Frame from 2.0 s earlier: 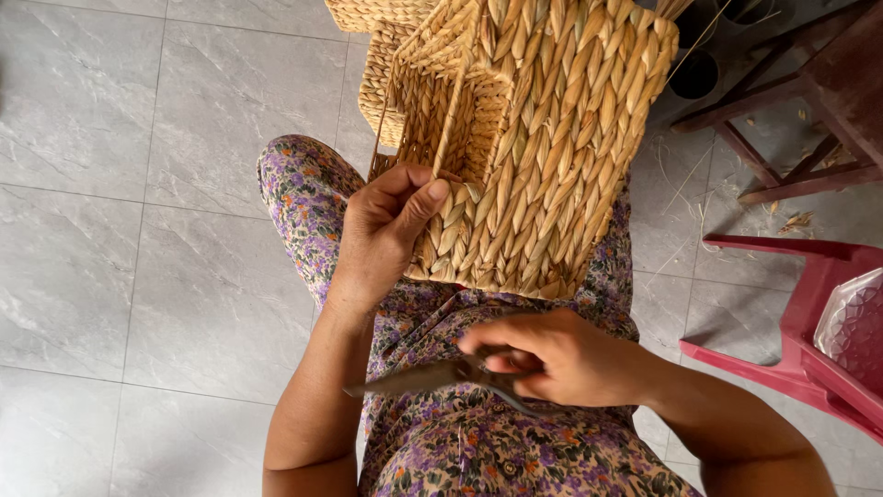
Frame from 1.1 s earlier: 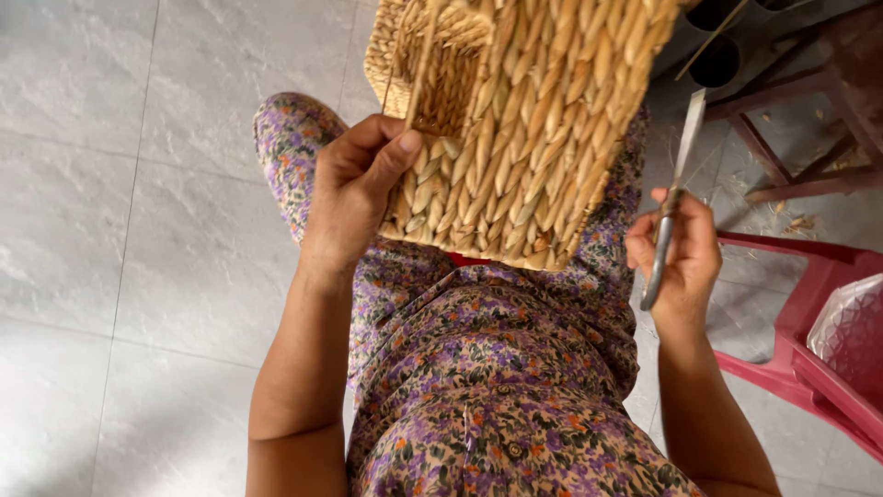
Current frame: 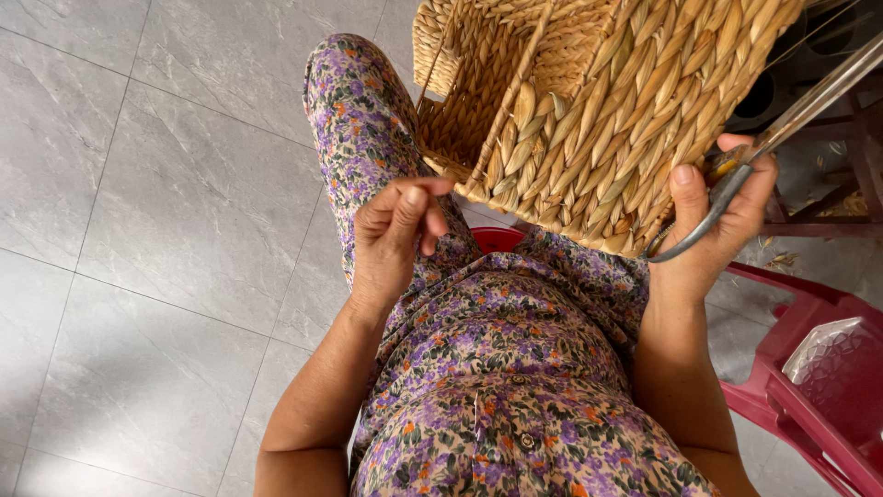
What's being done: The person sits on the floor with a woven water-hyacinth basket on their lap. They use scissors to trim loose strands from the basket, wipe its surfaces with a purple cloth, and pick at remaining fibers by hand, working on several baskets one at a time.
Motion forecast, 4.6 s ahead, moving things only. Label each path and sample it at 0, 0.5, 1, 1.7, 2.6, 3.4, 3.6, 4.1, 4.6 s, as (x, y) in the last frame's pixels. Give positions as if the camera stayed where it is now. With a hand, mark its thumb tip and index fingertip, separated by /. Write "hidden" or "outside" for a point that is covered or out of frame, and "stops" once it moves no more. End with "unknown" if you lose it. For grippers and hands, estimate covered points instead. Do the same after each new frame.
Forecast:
woven water-hyacinth basket: (596, 117) (588, 113) (597, 107) (600, 127) (605, 141) (603, 143) (603, 143) (574, 133) (514, 98)
large metal scissors: (752, 155) (734, 154) (732, 158) (707, 204) (646, 242) (643, 254) (641, 254) (732, 197) (650, 201)
left hand: (419, 190)/(445, 191) (303, 143)/(297, 125) (517, 168)/(492, 159) (507, 183)/(503, 168) (521, 214)/(521, 185) (520, 218)/(520, 189) (522, 218)/(520, 191) (461, 158)/(463, 158) (378, 74)/(402, 81)
right hand: (684, 165)/(718, 156) (659, 168)/(698, 157) (653, 176)/(690, 163) (664, 253)/(710, 194) (664, 310)/(650, 224) (663, 316)/(643, 233) (664, 317)/(646, 234) (720, 269)/(729, 187) (627, 241)/(635, 190)

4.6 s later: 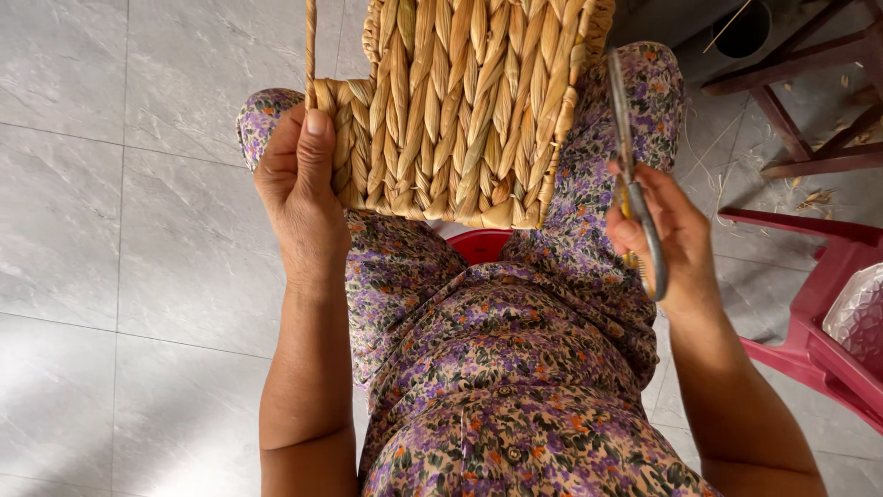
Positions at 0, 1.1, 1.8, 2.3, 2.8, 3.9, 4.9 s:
woven water-hyacinth basket: (458, 108) (509, 49) (517, 42) (488, 41) (420, 41) (502, 81) (497, 74)
large metal scissors: (631, 179) (695, 31) outside (626, 45) (618, 45) (725, 110) (713, 150)
left hand: (310, 118)/(342, 114) outside (405, 50)/(435, 80) outside outside (338, 15)/outside (374, 150)/(271, 32)
right hand: (612, 226)/(615, 170) (661, 25)/outside outside (598, 65)/(612, 33) (594, 70)/(608, 33) (651, 146)/(704, 108) (646, 170)/(707, 137)

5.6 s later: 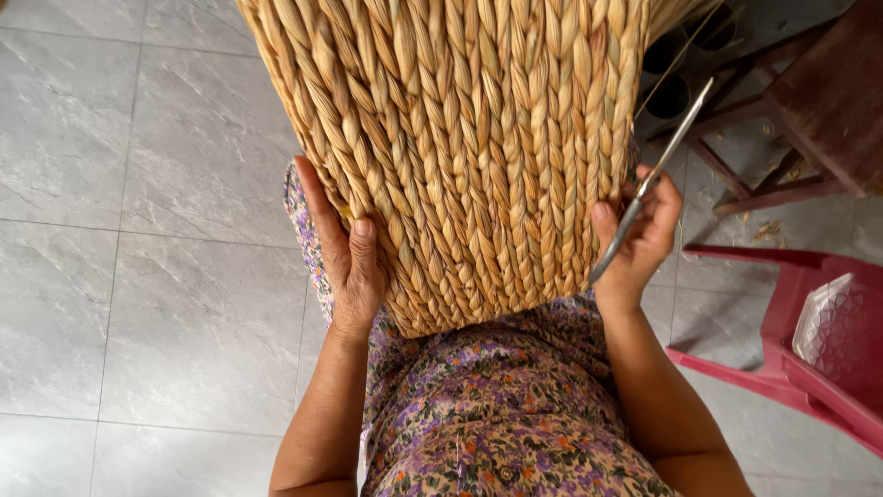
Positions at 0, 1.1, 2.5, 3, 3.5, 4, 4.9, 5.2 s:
woven water-hyacinth basket: (466, 152) (491, 186) (485, 182) (485, 185) (486, 180) (488, 178) (453, 161) (432, 156)
large metal scissors: (648, 182) (643, 163) (534, 258) (583, 238) (561, 269) (541, 272) (625, 182) (621, 206)
left hand: (364, 217)/(298, 162) (457, 242)/(464, 215) (450, 225)/(441, 210) (286, 185)/(299, 176) (442, 255)/(467, 228) (453, 249)/(460, 225) (373, 215)/(321, 160) (372, 219)/(316, 164)
right hand: (601, 203)/(646, 173) (600, 185)/(640, 156) (570, 289)/(541, 238) (580, 272)/(594, 221) (578, 301)/(571, 253) (577, 295)/(549, 254) (589, 208)/(615, 178) (589, 235)/(622, 191)

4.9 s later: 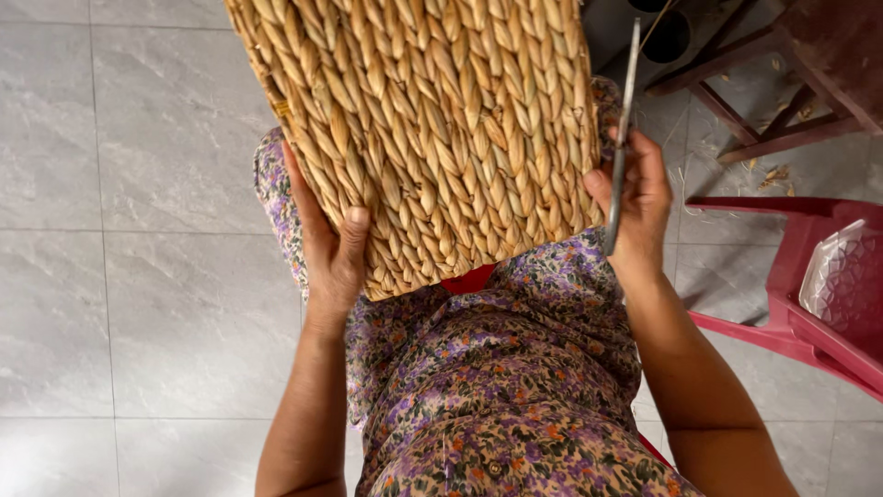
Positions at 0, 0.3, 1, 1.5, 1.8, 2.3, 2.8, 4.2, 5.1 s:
woven water-hyacinth basket: (435, 131) (412, 128) (396, 121) (392, 121) (390, 120) (398, 113) (418, 99) (491, 119) (465, 136)
large metal scissors: (621, 141) (617, 168) (591, 209) (594, 206) (588, 209) (621, 145) (593, 58) (506, 264) (639, 119)
left hand: (348, 201)/(287, 145) (347, 207)/(282, 150) (335, 210)/(272, 159) (334, 211)/(271, 160) (334, 212)/(271, 159) (337, 210)/(278, 159) (352, 213)/(303, 161) (339, 116)/(380, 91) (348, 99)/(381, 78)
right hand: (583, 173)/(610, 137) (584, 202)/(618, 151) (570, 238)/(595, 185) (571, 233)/(605, 179) (567, 236)/(594, 186) (586, 183)/(623, 130) (566, 98)/(600, 38) (486, 306)/(512, 235) (572, 195)/(602, 116)

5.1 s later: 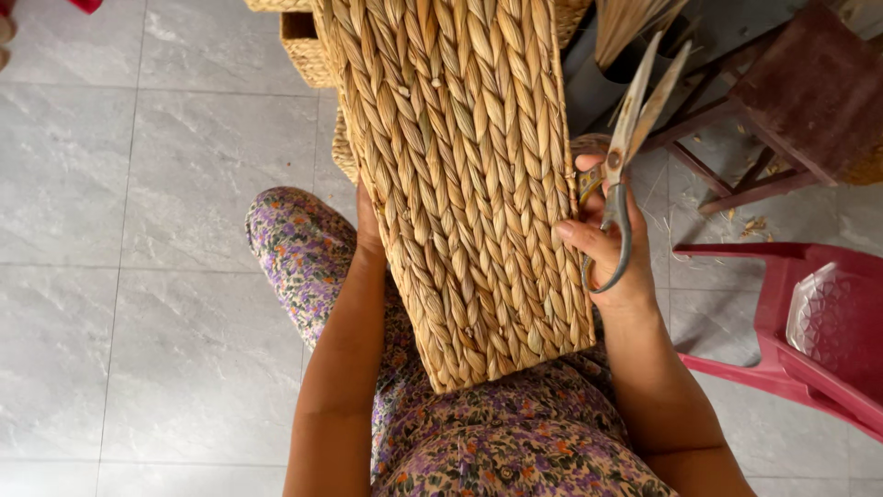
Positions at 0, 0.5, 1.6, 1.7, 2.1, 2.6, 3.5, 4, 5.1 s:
woven water-hyacinth basket: (466, 179) (433, 173) (450, 168) (452, 169) (451, 164) (437, 166) (435, 180) (432, 181) (433, 192)
large metal scissors: (615, 163) (542, 148) (541, 134) (543, 135) (555, 145) (554, 156) (574, 207) (540, 170) (576, 244)
left hand: (363, 149)/(392, 133) (352, 165)/(343, 147) (408, 123)/(397, 117) (408, 124)/(399, 120) (407, 142)/(403, 130) (369, 146)/(365, 146) (317, 129)/(322, 150) (444, 118)/(439, 103) (361, 151)/(339, 124)
right hand: (562, 228)/(584, 161) (514, 202)/(520, 154) (514, 177)/(515, 138) (518, 175)/(519, 137) (530, 194)/(534, 147) (536, 197)/(539, 157) (560, 236)/(577, 197) (537, 212)/(554, 158) (563, 279)/(577, 230)

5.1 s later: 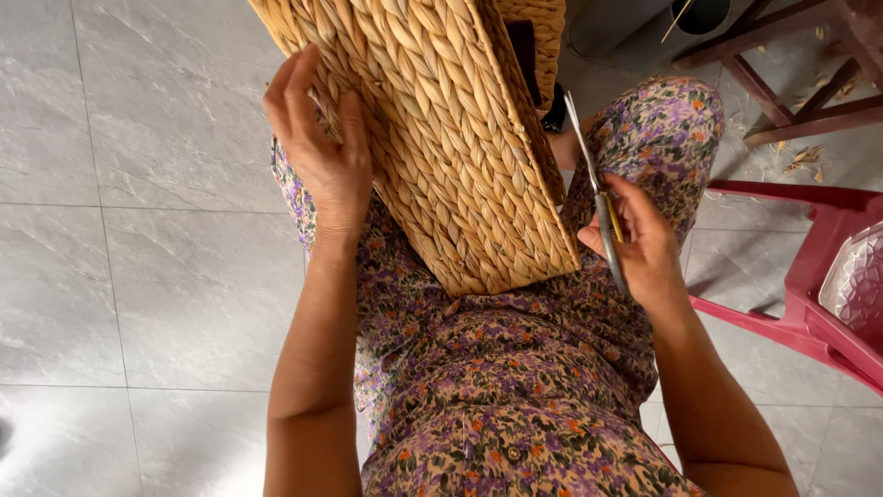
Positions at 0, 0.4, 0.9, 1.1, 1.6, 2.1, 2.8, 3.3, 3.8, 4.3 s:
woven water-hyacinth basket: (435, 138) (455, 159) (504, 140) (500, 139) (492, 142) (490, 145) (431, 126) (399, 130) (354, 136) (406, 102)
large metal scissors: (600, 196) (570, 186) (633, 105) (625, 105) (614, 104) (605, 108) (553, 159) (604, 127) (631, 110) (798, 49)
left hand: (345, 84)/(312, 50) (342, 127)/(310, 94) (478, 206)/(399, 139) (476, 201)/(399, 143) (440, 187)/(398, 147) (430, 192)/(393, 152) unknown
right hand: (580, 236)/(604, 179) (559, 222)/(574, 177) (601, 133)/(621, 86) (596, 137)/(616, 85) (591, 143)/(611, 88) (590, 148)/(590, 96) (547, 209)/(539, 157) (584, 156)/(589, 121) (590, 155)/(622, 119) (706, 85)/(784, 33)

